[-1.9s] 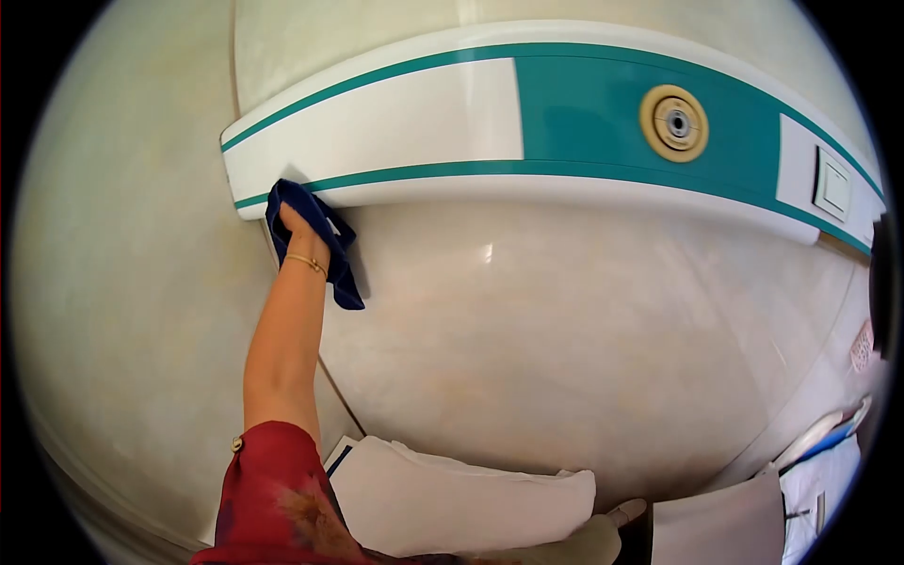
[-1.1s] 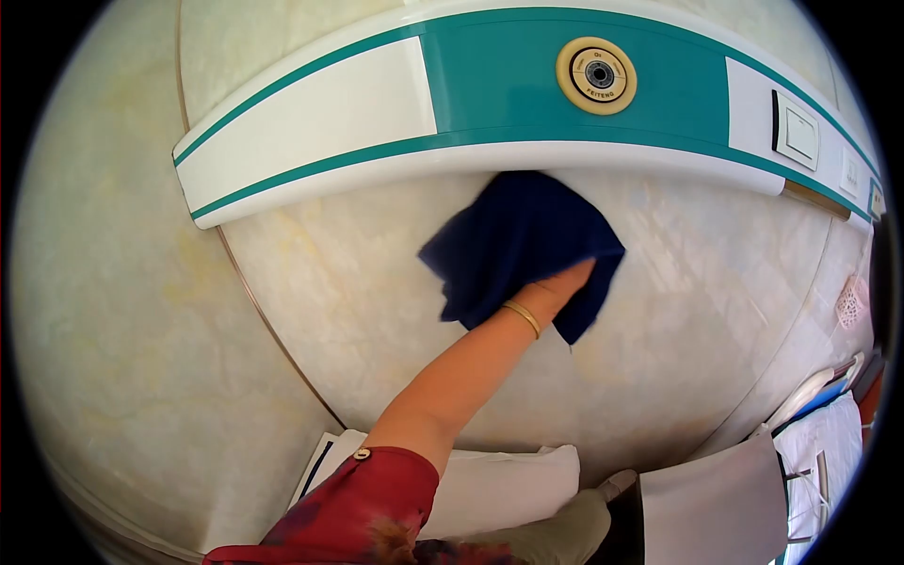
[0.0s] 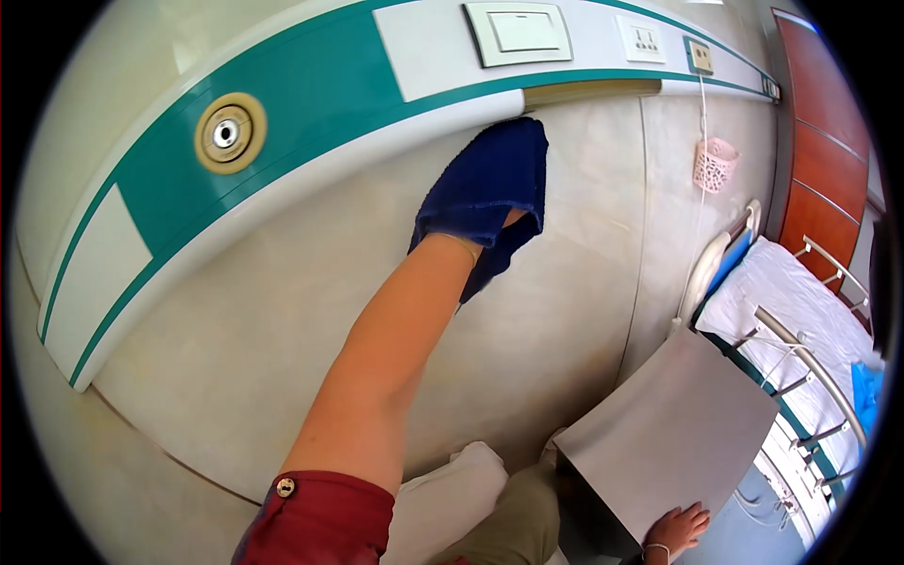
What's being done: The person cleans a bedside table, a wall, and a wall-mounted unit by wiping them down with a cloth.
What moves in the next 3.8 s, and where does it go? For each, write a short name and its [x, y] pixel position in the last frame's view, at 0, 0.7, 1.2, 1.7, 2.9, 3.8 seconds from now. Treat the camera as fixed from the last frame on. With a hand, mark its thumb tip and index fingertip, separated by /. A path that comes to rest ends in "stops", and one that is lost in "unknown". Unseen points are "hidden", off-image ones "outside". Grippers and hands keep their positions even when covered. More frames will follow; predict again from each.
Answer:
dark blue cloth: [489, 188] [376, 365] [174, 412] [239, 452] [515, 387] [301, 367]
left hand: [531, 163]/[531, 149] [413, 347]/[418, 320] [158, 387]/[153, 385] [210, 421]/[207, 414] [547, 393]/[549, 375] [391, 385]/[387, 364]

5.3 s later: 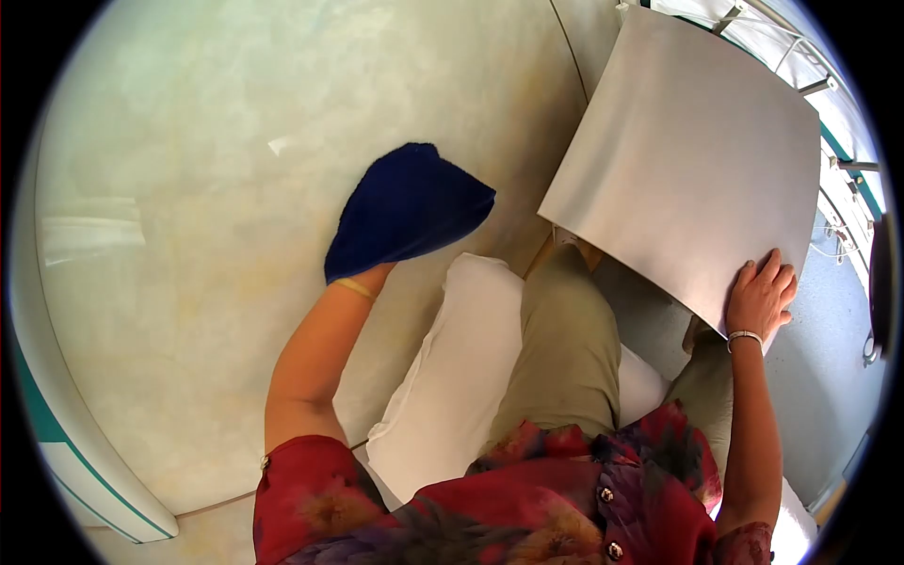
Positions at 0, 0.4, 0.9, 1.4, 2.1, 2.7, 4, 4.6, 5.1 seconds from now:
dark blue cloth: [405, 208] [472, 208] [356, 241] [432, 208] [376, 242] [445, 211] [370, 32] [486, 213] [303, 45]
left hand: [451, 207]/[434, 198] [515, 213]/[501, 206] [408, 237]/[386, 226] [475, 208]/[453, 197] [416, 229]/[399, 197] [473, 191]/[458, 170] [441, 73]/[418, 51] [527, 210]/[515, 200] [404, 72]/[379, 62]

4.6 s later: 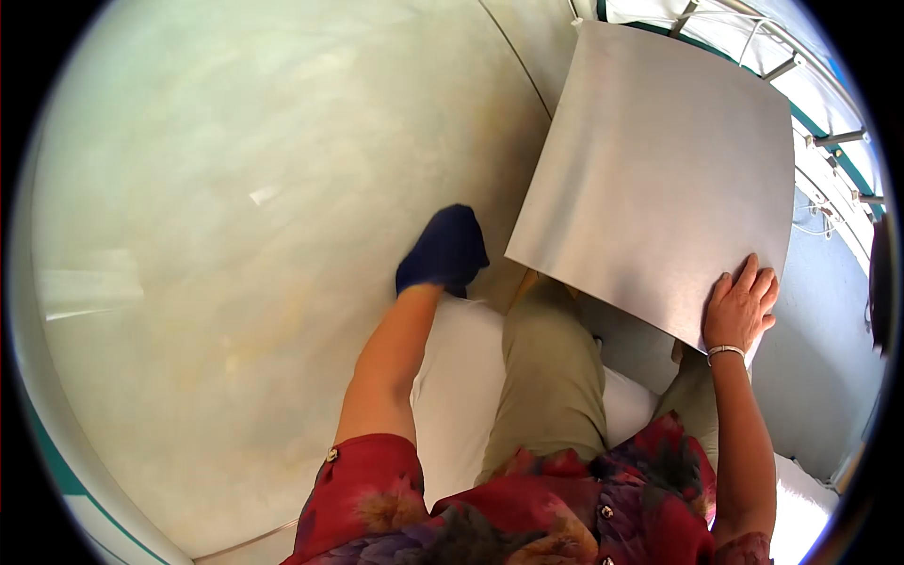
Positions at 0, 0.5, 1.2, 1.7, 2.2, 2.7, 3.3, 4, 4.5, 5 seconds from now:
dark blue cloth: [445, 253] [234, 121] [484, 119] [437, 254] [299, 42] [498, 107] [471, 254] [268, 125] [464, 140] [477, 217]
left hand: [485, 245]/[473, 236] [328, 135]/[305, 127] [511, 149]/[498, 142] [474, 244]/[463, 237] [382, 56]/[367, 49] [515, 133]/[509, 127] [499, 252]/[497, 246] [323, 74]/[314, 52] [494, 127]/[488, 117] [510, 205]/[508, 199]

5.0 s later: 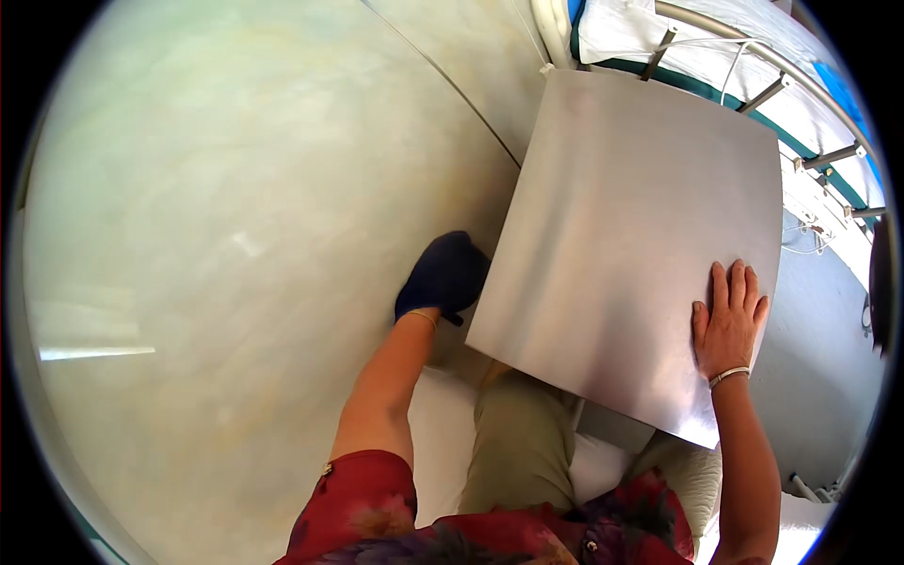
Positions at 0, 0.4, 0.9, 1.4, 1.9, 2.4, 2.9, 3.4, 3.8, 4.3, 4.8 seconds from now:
dark blue cloth: [445, 275] [249, 85] [375, 126] [474, 218] [425, 331] [407, 392] [599, 458] [495, 477] [389, 383] [248, 451] [175, 382]
left hand: [477, 263]/[476, 256] [272, 62]/[271, 25] [398, 81]/[391, 51] [501, 213]/[496, 197] [452, 333]/[445, 325] [373, 381]/[393, 343] [559, 465]/[566, 445] [480, 485]/[439, 435] [354, 379]/[369, 357] [228, 458]/[230, 444] [196, 390]/[178, 376]

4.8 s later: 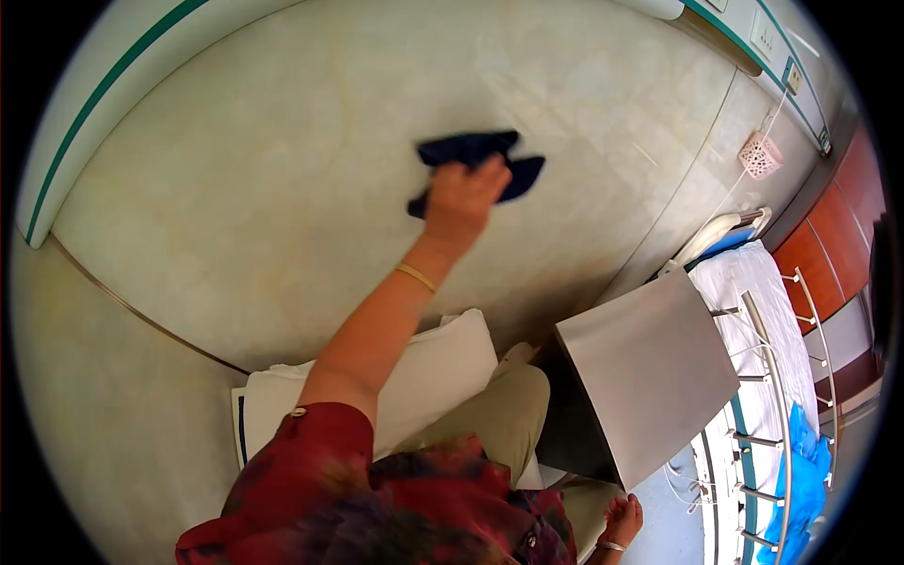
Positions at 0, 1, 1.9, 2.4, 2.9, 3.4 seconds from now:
dark blue cloth: [477, 164] [396, 117] [383, 228] [571, 133] [489, 274] [469, 96]
left hand: [482, 188]/[501, 172] [398, 148]/[415, 108] [374, 245]/[393, 236] [564, 157]/[592, 140] [489, 292]/[494, 288] [461, 116]/[496, 94]
right hand: [635, 499]/[631, 493] [641, 424]/[656, 416] stops

